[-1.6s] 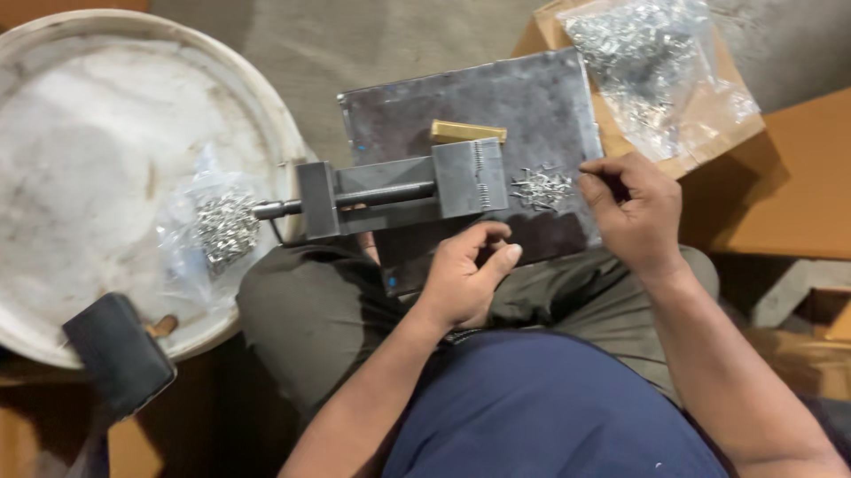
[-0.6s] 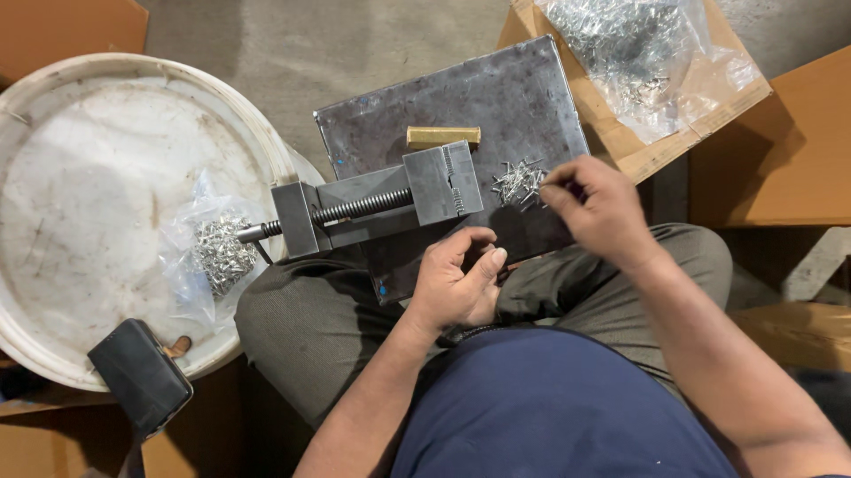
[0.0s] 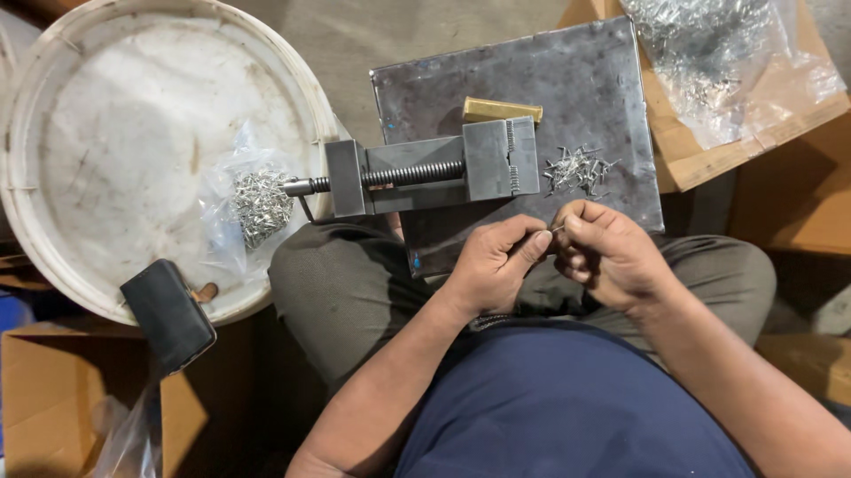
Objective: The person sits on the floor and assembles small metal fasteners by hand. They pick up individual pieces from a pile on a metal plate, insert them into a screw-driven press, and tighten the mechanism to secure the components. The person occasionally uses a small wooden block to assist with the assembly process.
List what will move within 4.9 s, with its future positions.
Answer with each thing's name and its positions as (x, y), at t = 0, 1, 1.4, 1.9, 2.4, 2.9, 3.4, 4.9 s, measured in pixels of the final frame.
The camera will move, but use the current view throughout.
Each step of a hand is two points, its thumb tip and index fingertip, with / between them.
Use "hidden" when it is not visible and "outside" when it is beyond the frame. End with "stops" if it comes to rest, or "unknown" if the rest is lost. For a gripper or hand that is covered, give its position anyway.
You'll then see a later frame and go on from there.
small metal pin: (555, 230) (524, 187) hidden hidden hidden hidden hidden hidden
small metal pin: hidden hidden hidden hidden (568, 219) (557, 227) (546, 211) (524, 179)
left hand: (549, 236)/(550, 234) (545, 228)/(550, 208) (544, 232)/(544, 206) (546, 246)/(542, 229) (558, 245)/(553, 231) stops
right hand: (576, 218)/(571, 227) (536, 191)/(538, 181) (569, 177)/(571, 164) (619, 197)/(624, 185) (578, 222)/(584, 216) (568, 233)/(566, 222) (559, 214)/(563, 206) (536, 180)/(541, 175)

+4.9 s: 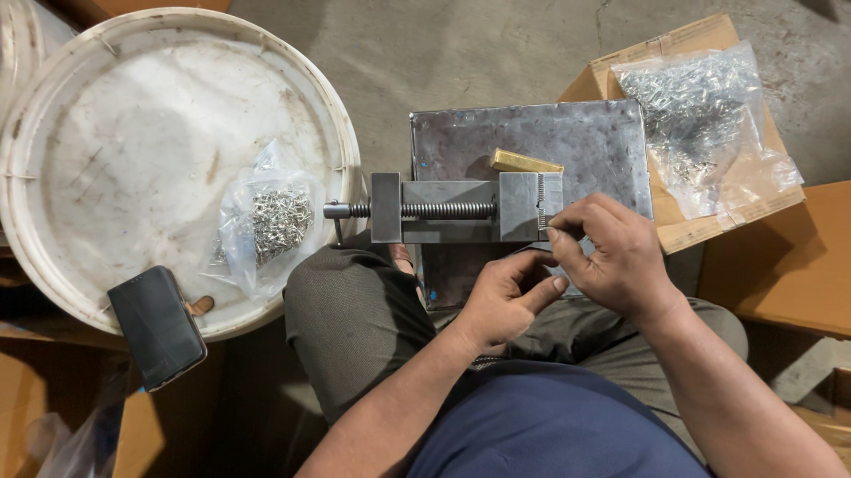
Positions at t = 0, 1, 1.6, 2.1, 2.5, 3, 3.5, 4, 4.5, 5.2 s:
small metal pin: hidden hidden hidden (574, 271) (558, 282) (559, 243) (540, 227) hidden hidden hidden
small metal pin: hidden hidden hidden hidden hidden hidden hidden hidden (604, 222) (563, 276)
left hand: (566, 284)/(566, 275) (559, 288)/(555, 272) (555, 292)/(550, 277) (560, 292)/(556, 272) (555, 282)/(552, 289) (538, 260)/(549, 269) (554, 272)/(555, 271) (547, 282)/(545, 275) (547, 285)/(545, 276) (560, 279)/(560, 280)
right hand: (555, 231)/(560, 227) (603, 225)/(604, 216) (594, 261)/(595, 251) (587, 278)/(587, 273) (569, 286)/(561, 283) (568, 245)/(575, 238) (553, 236)/(553, 225) (631, 220)/(635, 209) (611, 228)/(613, 221) (578, 285)/(579, 273)

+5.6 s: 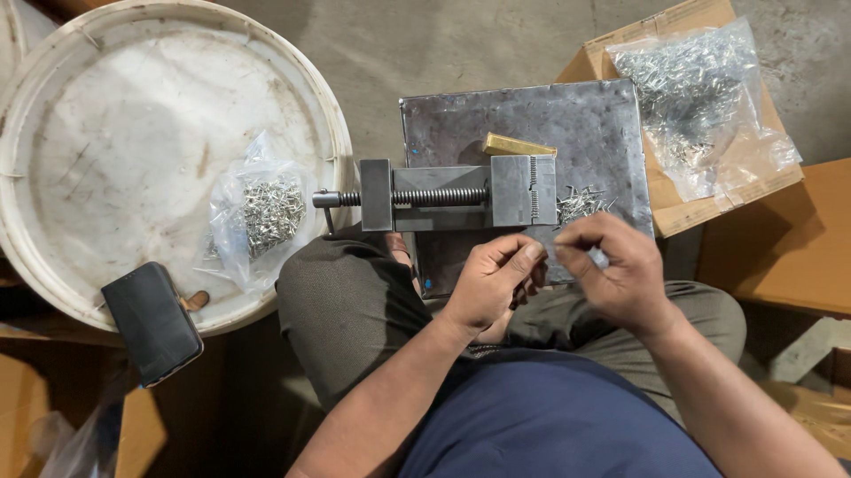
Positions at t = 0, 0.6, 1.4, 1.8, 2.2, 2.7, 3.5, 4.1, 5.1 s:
small metal pin: (553, 243) (537, 219) hidden hidden hidden hidden hidden hidden hidden
small metal pin: hidden hidden hidden hidden (585, 222) (560, 261) (547, 218) (541, 210) hidden
left hand: (535, 250)/(547, 259) (545, 254)/(553, 249) (544, 268)/(544, 260) (547, 272)/(548, 262) (551, 271)/(551, 263) (553, 266)/(557, 273) (553, 258)/(556, 254) (559, 260)/(560, 251) (545, 267)/(545, 254)
right hand: (558, 250)/(564, 241) (549, 225)/(550, 216) (616, 225)/(619, 215) (590, 227)/(594, 219) (589, 228)/(593, 221) (568, 260)/(575, 252) (565, 225)/(567, 216) (556, 218)/(557, 207) (621, 214)/(624, 201)

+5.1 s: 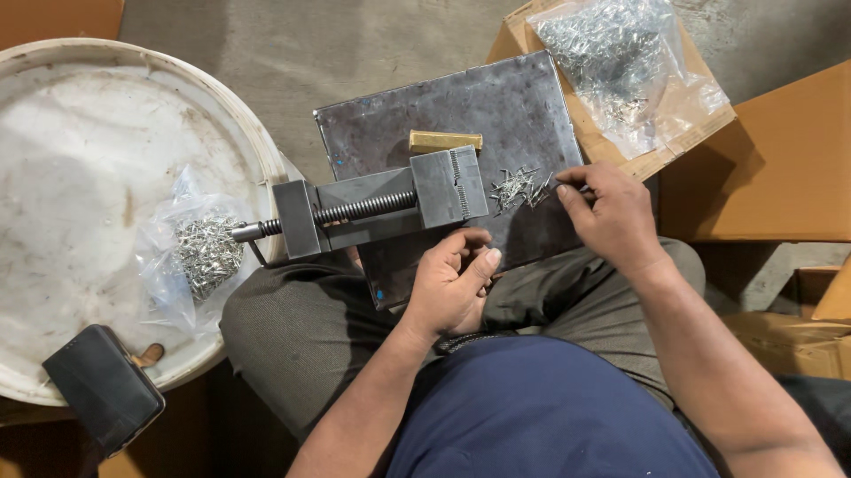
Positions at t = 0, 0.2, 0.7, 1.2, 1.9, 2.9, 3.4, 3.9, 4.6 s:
small metal pin: hidden hidden hidden (552, 175) (536, 240) (506, 239) (482, 210) stops
left hand: (495, 255)/(495, 242) (496, 256)/(496, 243) (497, 256)/(495, 243) (499, 257)/(497, 243) (509, 260)/(507, 236) (502, 247)/(498, 238) (503, 244)/(496, 223) (508, 244)/(500, 222) (513, 249)/(503, 219)
right hand: (560, 188)/(562, 175) (556, 184)/(559, 169) (560, 171)/(561, 162) (554, 182)/(560, 179) (547, 243)/(544, 246) (517, 241)/(519, 234) (496, 210)/(498, 202) (494, 209)/(498, 200) (489, 211)/(492, 199)

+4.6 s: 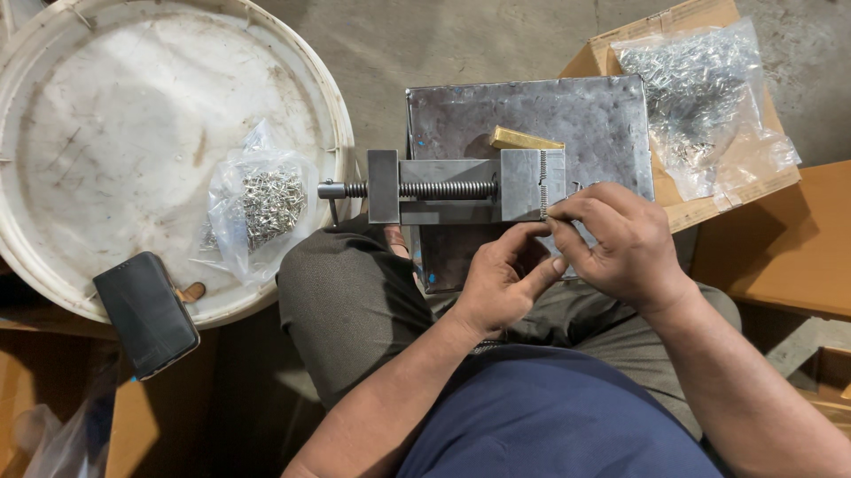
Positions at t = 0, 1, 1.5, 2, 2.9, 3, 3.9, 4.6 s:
steel screw vise: (464, 187) (464, 187) (433, 182) (423, 179) (438, 180) (438, 180) (441, 200) (426, 191)
left hand: (564, 265)/(558, 234) (541, 268)/(538, 227) (278, 181)/(262, 172) (281, 152)/(265, 124) (308, 124)/(289, 119) (328, 124)/(305, 123) (331, 163)/(328, 196) (323, 149)/(319, 177)
right hand: (552, 222)/(558, 211) (588, 247)/(588, 236) (572, 240)/(570, 229) (566, 241)/(566, 230) (576, 230)/(573, 221) (579, 222)/(579, 211) (453, 241)/(454, 167) (480, 127)/(484, 102)

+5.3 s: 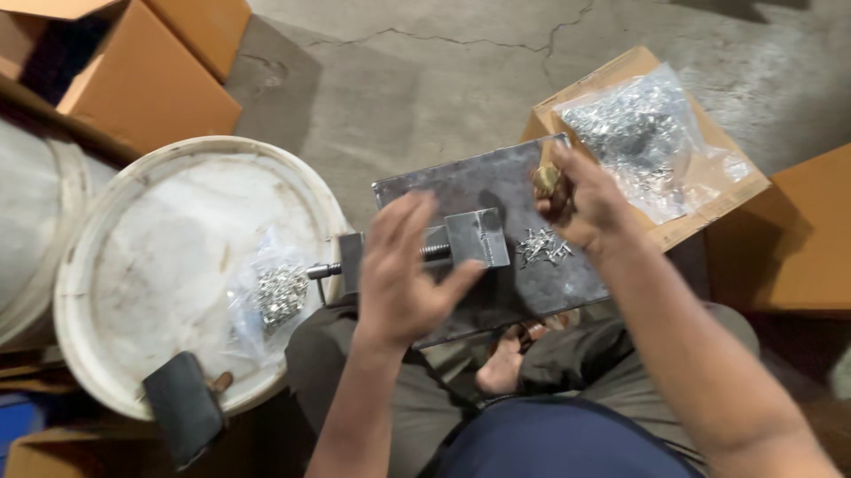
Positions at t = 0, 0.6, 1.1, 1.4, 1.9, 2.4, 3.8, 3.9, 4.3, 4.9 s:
brass bar: (547, 175) (521, 191) (489, 196) (487, 194) (484, 212) (488, 222) (499, 257) (501, 243) (496, 244) (489, 201)
left hand: (473, 269)/(427, 209) (493, 289)/(484, 224) (497, 294)/(479, 234) (497, 296)/(480, 233) (498, 290)/(479, 233) (494, 289)/(476, 233) (494, 293)/(479, 225) (494, 290)/(483, 221) (496, 291)/(479, 227) (496, 296)/(481, 229)
right hand: (561, 145)/(550, 155) (523, 205)/(552, 161) (499, 220)/(503, 180) (498, 217)/(502, 176) (502, 234)/(497, 192) (503, 244)/(499, 208) (512, 281)/(506, 245) (514, 266)/(513, 230) (509, 267)/(505, 229) (495, 222)/(498, 178)

